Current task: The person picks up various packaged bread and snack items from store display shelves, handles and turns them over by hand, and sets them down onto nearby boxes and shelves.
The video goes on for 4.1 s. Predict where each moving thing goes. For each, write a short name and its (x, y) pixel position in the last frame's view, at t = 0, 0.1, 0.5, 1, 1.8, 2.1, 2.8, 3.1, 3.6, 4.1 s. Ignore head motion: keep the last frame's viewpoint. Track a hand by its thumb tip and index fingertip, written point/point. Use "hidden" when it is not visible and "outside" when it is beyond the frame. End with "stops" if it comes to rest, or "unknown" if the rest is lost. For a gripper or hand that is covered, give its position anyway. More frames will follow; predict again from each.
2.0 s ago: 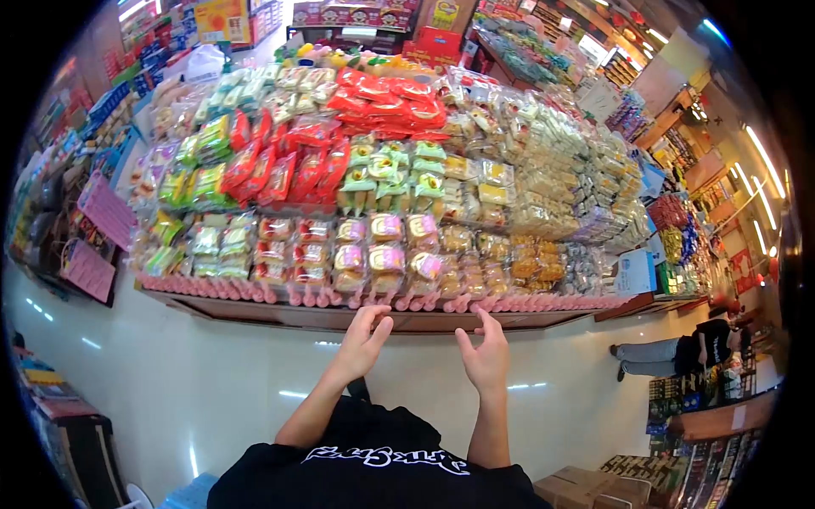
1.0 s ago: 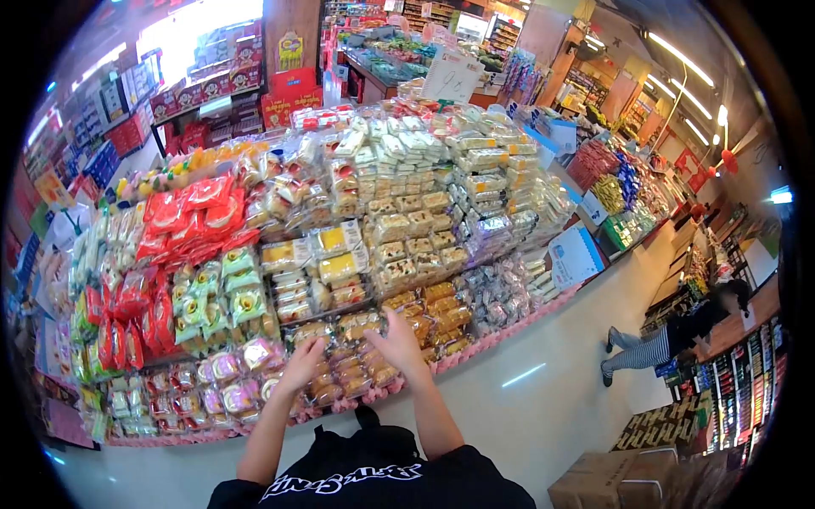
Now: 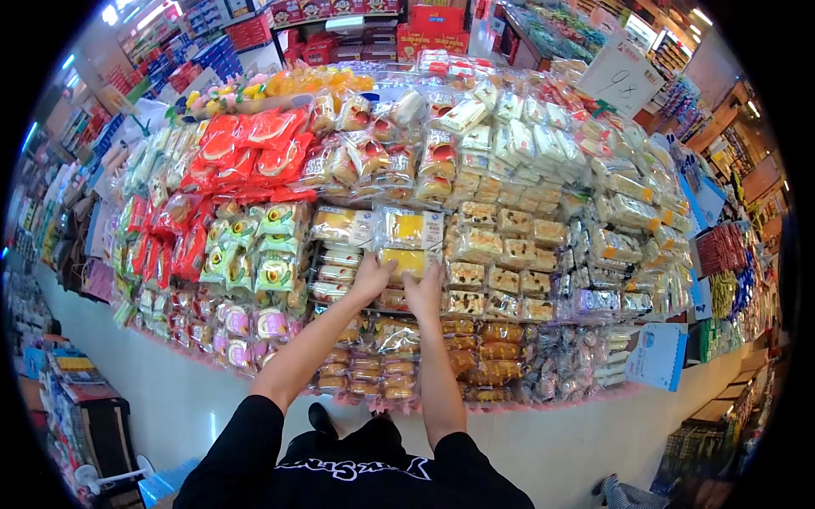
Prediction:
yellow cake in clear wrapper: (407, 262) (410, 261) (394, 283) (328, 319) (137, 451) (133, 487) (111, 474) (108, 469) (112, 508) outside
left hand: (394, 262)/(387, 259) (398, 259)/(394, 255) (372, 267)/(376, 272) (292, 328)/(285, 313) (135, 472)/(128, 466) (139, 508)/(134, 506) (112, 491)/(110, 492) (110, 486)/(108, 489) outside unknown
right hand: (406, 274)/(431, 258) (408, 273)/(430, 257) (408, 291)/(425, 278) (355, 330)/(365, 313) (137, 452)/(132, 439) (127, 483)/(122, 474) (103, 469)/(100, 461) (101, 463)/(99, 457) (104, 500)/(100, 496) outside

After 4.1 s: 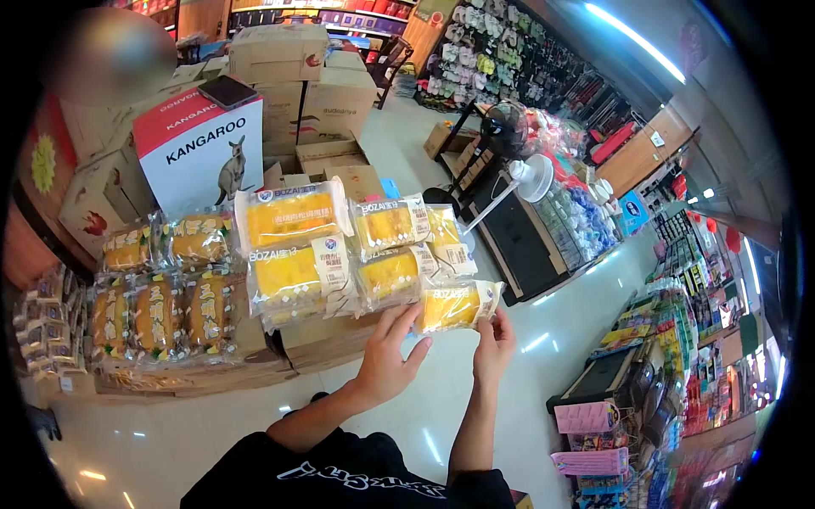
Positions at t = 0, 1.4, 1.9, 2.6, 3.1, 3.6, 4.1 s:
yellow cake in clear wrapper: (457, 307) (444, 231) stops
left hand: (425, 341)/(417, 302) (462, 276)/(436, 245) (465, 308)/(457, 269) (480, 482)/(493, 462) outside outside unknown
right hand: (482, 318)/(490, 306) (469, 251)/(472, 248) (476, 257)/(489, 258) outside outside outside unknown

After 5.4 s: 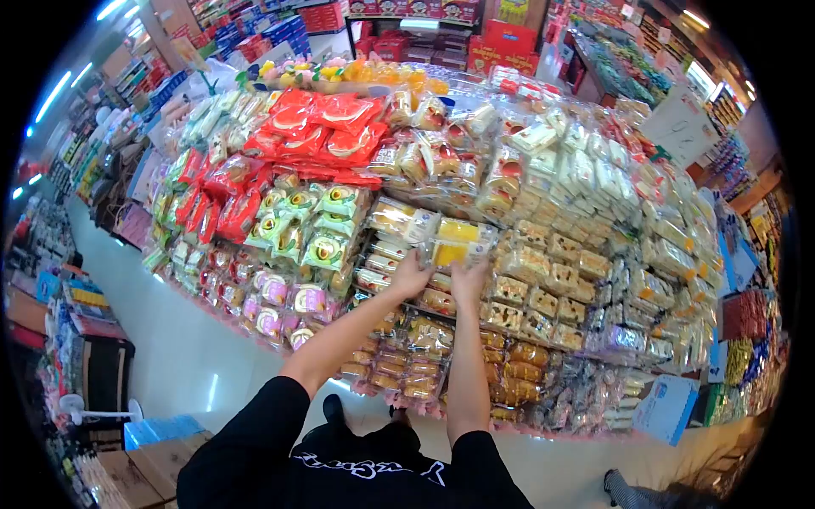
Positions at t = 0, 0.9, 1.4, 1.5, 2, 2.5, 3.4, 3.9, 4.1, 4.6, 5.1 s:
yellow cake in clear wrapper: (456, 255) (384, 334) (213, 403) (194, 411) (150, 437) (121, 430) (85, 464) (76, 468) (79, 471) stops
left hand: (433, 266)/(419, 252) (345, 339)/(342, 330) (192, 410)/(202, 403) (180, 422)/(189, 415) (157, 452)/(161, 444) (125, 446)/(128, 442) (86, 476)/(87, 476) (73, 468)/(75, 471) (74, 467)/(78, 473) (77, 467)/(82, 475) (81, 464)/(83, 474)
right hand: (457, 260)/(484, 251) (419, 329)/(416, 324) (219, 384)/(221, 386) (191, 393)/(194, 395) (128, 424)/(132, 423) (105, 415)/(108, 413) (76, 453)/(74, 449) (70, 461)/(69, 456) (73, 465)/(73, 459) (78, 468)/(77, 460) (73, 452)/(71, 447)

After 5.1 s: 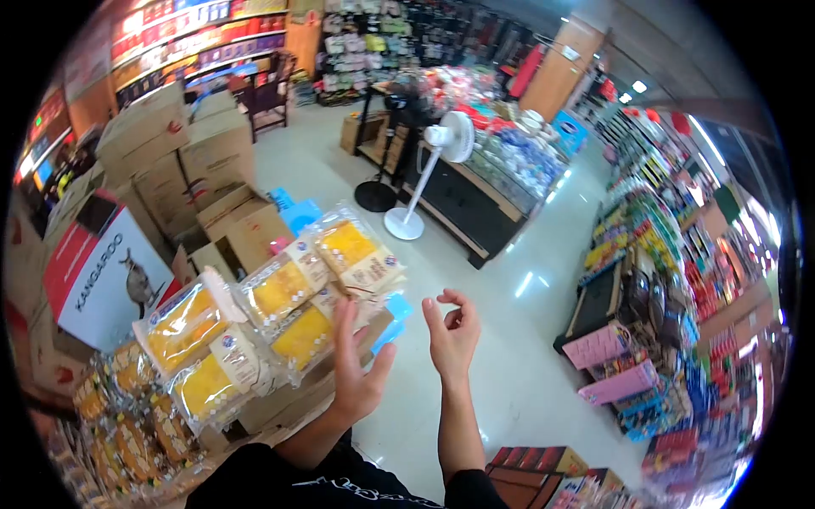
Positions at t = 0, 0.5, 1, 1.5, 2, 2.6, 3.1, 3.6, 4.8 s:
left hand: (390, 349)/(353, 305) outside unknown
right hand: (428, 303)/(445, 294) (504, 496)/(517, 493) outside outside unknown

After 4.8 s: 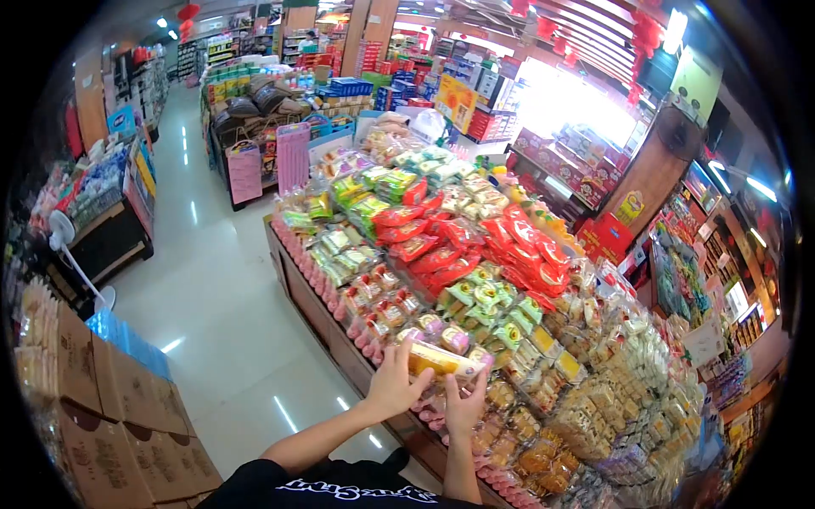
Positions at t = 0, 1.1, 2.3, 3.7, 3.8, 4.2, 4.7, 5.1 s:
yellow cake in clear wrapper: (444, 361) (134, 335) (21, 313) (26, 318) stops
left hand: (428, 374)/(406, 337) (121, 347)/(111, 350) unknown
right hand: (452, 378)/(480, 365) (136, 328)/(139, 305) (20, 298)/(20, 296) (35, 310)/(39, 303) (36, 312)/(39, 307) stops

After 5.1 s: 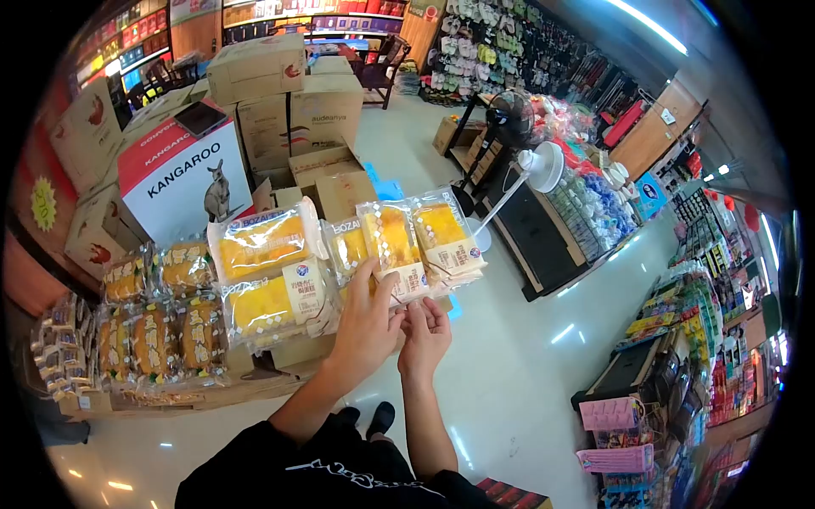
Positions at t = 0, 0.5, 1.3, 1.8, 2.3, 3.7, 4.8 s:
left hand: (400, 313)/(395, 275) (449, 358)/(438, 325) outside unknown
right hand: (417, 304)/(424, 298) (466, 358)/(471, 356) outside outside unknown

